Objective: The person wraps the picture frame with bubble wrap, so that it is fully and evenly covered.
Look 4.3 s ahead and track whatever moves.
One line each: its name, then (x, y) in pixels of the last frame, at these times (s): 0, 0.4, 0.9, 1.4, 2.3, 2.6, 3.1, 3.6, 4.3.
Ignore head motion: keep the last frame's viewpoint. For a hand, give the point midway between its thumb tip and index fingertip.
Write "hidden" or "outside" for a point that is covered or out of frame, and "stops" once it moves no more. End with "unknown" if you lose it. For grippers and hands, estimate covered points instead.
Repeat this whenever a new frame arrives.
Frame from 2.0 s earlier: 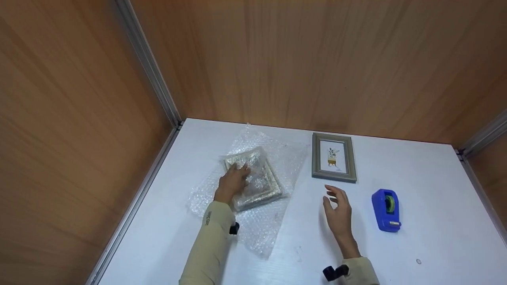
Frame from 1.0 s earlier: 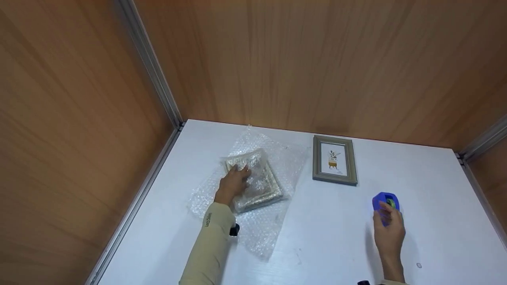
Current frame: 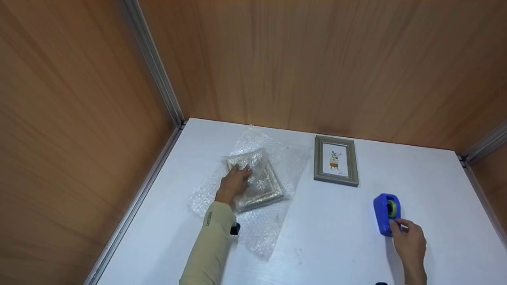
right hand: (392, 221) (391, 223) (391, 223) (392, 224) (394, 228) (396, 229) (391, 235) stops

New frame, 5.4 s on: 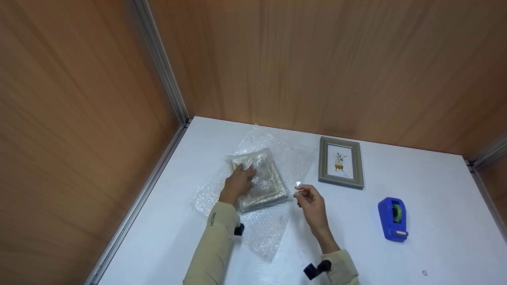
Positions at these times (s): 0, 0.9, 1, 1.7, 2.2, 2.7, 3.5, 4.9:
piece of clear tape: (298, 186) (257, 178) (257, 178) (257, 177) (256, 177) (257, 177) hidden hidden
right hand: (292, 191) (256, 180) (255, 179) (252, 178) (253, 180) (257, 180) (253, 179) (258, 180)

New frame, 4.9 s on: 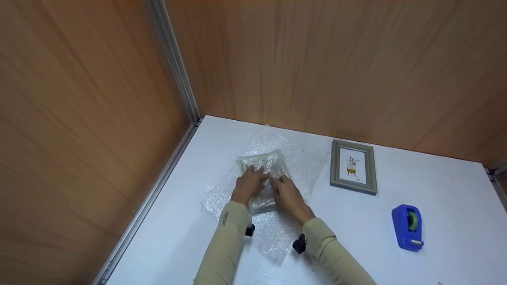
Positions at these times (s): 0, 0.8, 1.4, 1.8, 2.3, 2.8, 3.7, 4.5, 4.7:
left hand: (264, 180) (264, 180) (264, 179) (265, 179) (263, 176) (257, 170) (242, 181) stops
right hand: (268, 182) (267, 190) (268, 196) (270, 197) (269, 196) (272, 193) (289, 184) stops

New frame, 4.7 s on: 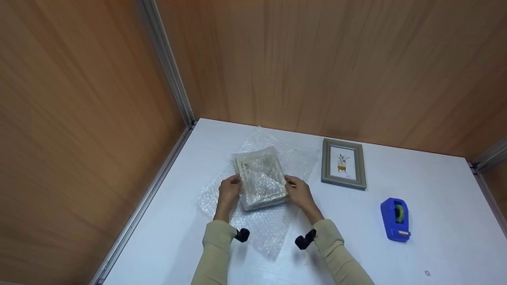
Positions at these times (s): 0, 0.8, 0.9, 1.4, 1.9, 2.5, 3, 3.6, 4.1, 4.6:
bubble-wrapped picture frame: (261, 180) (273, 181) (277, 182) (290, 187) (303, 196) (319, 208) (332, 218) (340, 224) stops
left hand: (236, 179) (247, 180) (250, 180) (261, 181) (274, 189) (291, 198) (304, 205) (313, 211) stops
right hand: (282, 180) (294, 184) (297, 185) (312, 193) (326, 206) (343, 220) (357, 234) (364, 241) (367, 243) (369, 244)

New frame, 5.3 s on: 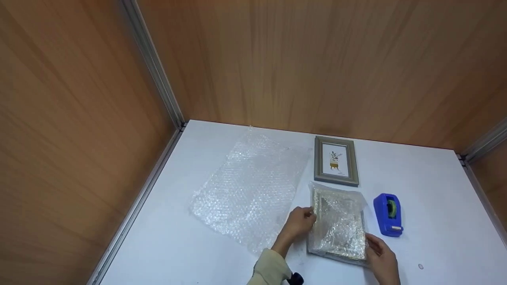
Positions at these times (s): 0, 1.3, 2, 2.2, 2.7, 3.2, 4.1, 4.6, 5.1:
grey picture frame with plant print: (336, 161) (336, 161) (336, 161) (336, 159) (336, 159) (337, 159) (340, 159) (336, 155) (319, 154)
left hand: (310, 212) (310, 179) (315, 173) (318, 172) (321, 173) (313, 169) (316, 169) (310, 167) (293, 170)
right hand: (364, 240) (364, 185) (359, 176) (358, 175) (355, 176) (356, 177) (361, 176) (356, 173) (341, 172)

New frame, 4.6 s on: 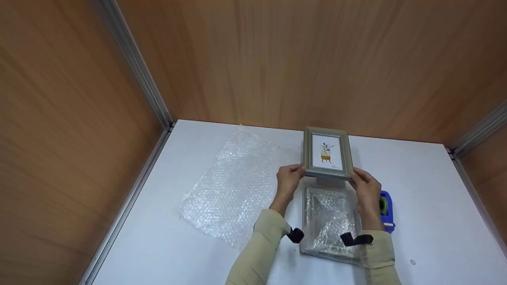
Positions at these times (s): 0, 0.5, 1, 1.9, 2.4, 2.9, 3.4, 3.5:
grey picture frame with plant print: (327, 153) (311, 153) (289, 158) (257, 171) (251, 176) stops
left hand: (301, 166) (285, 170) (265, 180) (235, 197) (230, 200) stops
right hand: (348, 171) (333, 170) (312, 174) (281, 183) (274, 186) (270, 186) stops

